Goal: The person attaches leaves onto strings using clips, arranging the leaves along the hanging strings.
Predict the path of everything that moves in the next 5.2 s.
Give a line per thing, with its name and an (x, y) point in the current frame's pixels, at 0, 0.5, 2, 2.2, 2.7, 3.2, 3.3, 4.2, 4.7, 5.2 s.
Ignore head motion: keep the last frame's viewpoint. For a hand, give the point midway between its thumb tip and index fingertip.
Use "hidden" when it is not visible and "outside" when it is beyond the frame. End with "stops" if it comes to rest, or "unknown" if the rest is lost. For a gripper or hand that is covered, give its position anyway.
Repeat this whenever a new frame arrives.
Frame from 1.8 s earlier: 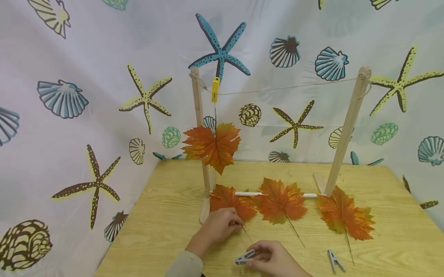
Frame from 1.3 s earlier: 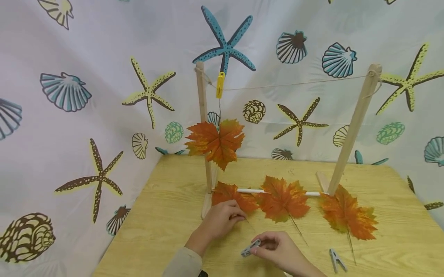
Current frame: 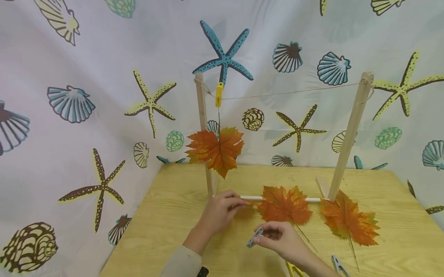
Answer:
orange maple leaf: (244, 203) (243, 193) (245, 209) (246, 208) (245, 206) (245, 204) (244, 203) (246, 190) (247, 186) (246, 181)
gray-blue clothespin: (255, 237) (257, 229) (265, 205) (266, 202) (266, 193) (266, 186) (266, 184) (265, 167) (264, 156) (261, 146)
left hand: (232, 198) (233, 192) (236, 180) (236, 178) (236, 175) (234, 173) (234, 172) (233, 161) (233, 157) (233, 152)
right hand: (240, 225) (243, 217) (250, 196) (250, 193) (250, 185) (250, 179) (249, 178) (246, 162) (245, 152) (242, 142)

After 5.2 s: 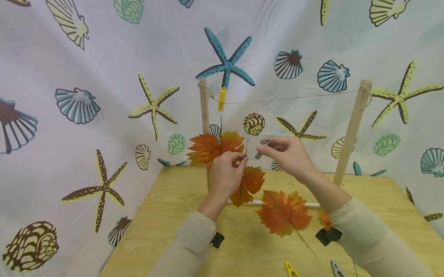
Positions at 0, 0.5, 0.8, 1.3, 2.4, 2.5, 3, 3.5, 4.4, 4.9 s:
orange maple leaf: (247, 184) (246, 177) (246, 172) (244, 166) (243, 157) (243, 156) (243, 153) (241, 150) (240, 151) (241, 155)
gray-blue clothespin: (262, 149) (258, 139) (256, 134) (254, 127) (248, 103) (248, 100) (248, 97) (244, 103) (243, 104) (242, 107)
left hand: (234, 155) (233, 149) (233, 145) (231, 140) (230, 133) (230, 132) (230, 129) (229, 127) stops
right hand: (243, 146) (240, 138) (238, 132) (237, 124) (232, 103) (233, 100) (232, 96) (227, 101) (226, 104) (228, 105)

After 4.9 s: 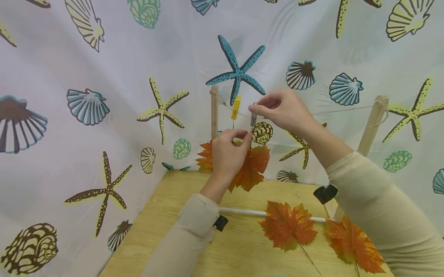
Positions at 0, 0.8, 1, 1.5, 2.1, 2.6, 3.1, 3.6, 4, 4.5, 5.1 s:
left hand: (236, 134) (234, 137) (234, 138) (234, 141) (237, 146) (240, 149) (243, 156) (245, 164) (248, 171) (252, 175) (257, 184)
right hand: (239, 112) (244, 118) (243, 123) (242, 131) (246, 138) (249, 146) (250, 154) (251, 164) (252, 173) (256, 180) (259, 187)

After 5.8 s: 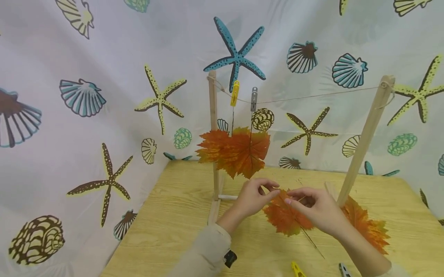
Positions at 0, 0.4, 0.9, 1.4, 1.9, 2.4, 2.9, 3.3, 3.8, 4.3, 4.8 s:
orange maple leaf: (288, 213) (288, 213) (288, 213) (288, 213) (288, 213) (288, 213) (288, 213) (294, 206) (294, 208) (291, 207) (287, 207)
yellow clothespin: (298, 270) (298, 270) (298, 270) (298, 270) (298, 270) (298, 270) (298, 270) (306, 269) stops
left hand: (263, 184) (267, 191) (272, 198) (277, 203) (281, 210) (291, 219) (296, 226) (298, 229) (297, 232) (296, 229) (293, 226)
right hand: (268, 192) (271, 199) (273, 208) (278, 215) (279, 227) (286, 239) (288, 252) (288, 256) (288, 259) unknown

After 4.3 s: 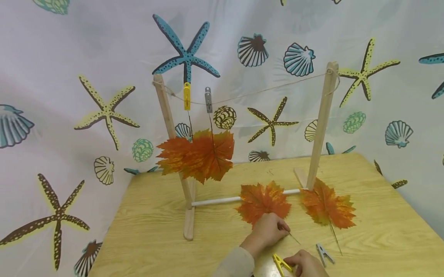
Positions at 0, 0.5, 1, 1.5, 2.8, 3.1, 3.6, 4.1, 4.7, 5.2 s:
orange maple leaf: (263, 202) (259, 203) (254, 205) (248, 206) (232, 232) (231, 231) (236, 231) (240, 222) (239, 211) (241, 208)
yellow clothespin: (282, 264) (282, 264) (285, 259) (289, 257) (291, 246) (289, 242) (290, 232) (288, 223) (291, 209) (287, 204)
left hand: (271, 222) (269, 220) (268, 218) (266, 216) (256, 205) (253, 204) (253, 198) (250, 187) (245, 178) (245, 173)

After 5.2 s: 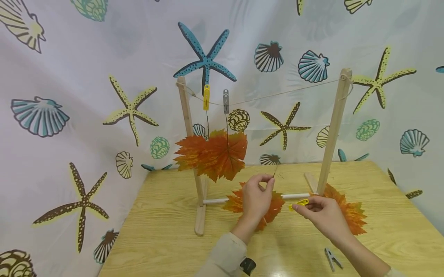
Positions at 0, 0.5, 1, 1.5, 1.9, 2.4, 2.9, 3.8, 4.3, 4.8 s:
orange maple leaf: (254, 205) (255, 195) (257, 189) (257, 183) (255, 178) (254, 175) (255, 170) (248, 162) (248, 159) (248, 158)
yellow clothespin: (299, 205) (298, 200) (298, 191) (294, 175) (289, 164) (285, 150) (279, 134) (266, 108) (259, 94) (255, 94)
left hand: (257, 174) (254, 166) (255, 158) (253, 150) (250, 146) (248, 142) (245, 139) (238, 130) (236, 127) (236, 125)
right hand: (276, 198) (276, 195) (276, 188) (272, 175) (268, 163) (265, 151) (260, 137) (248, 116) (243, 103) (239, 101)

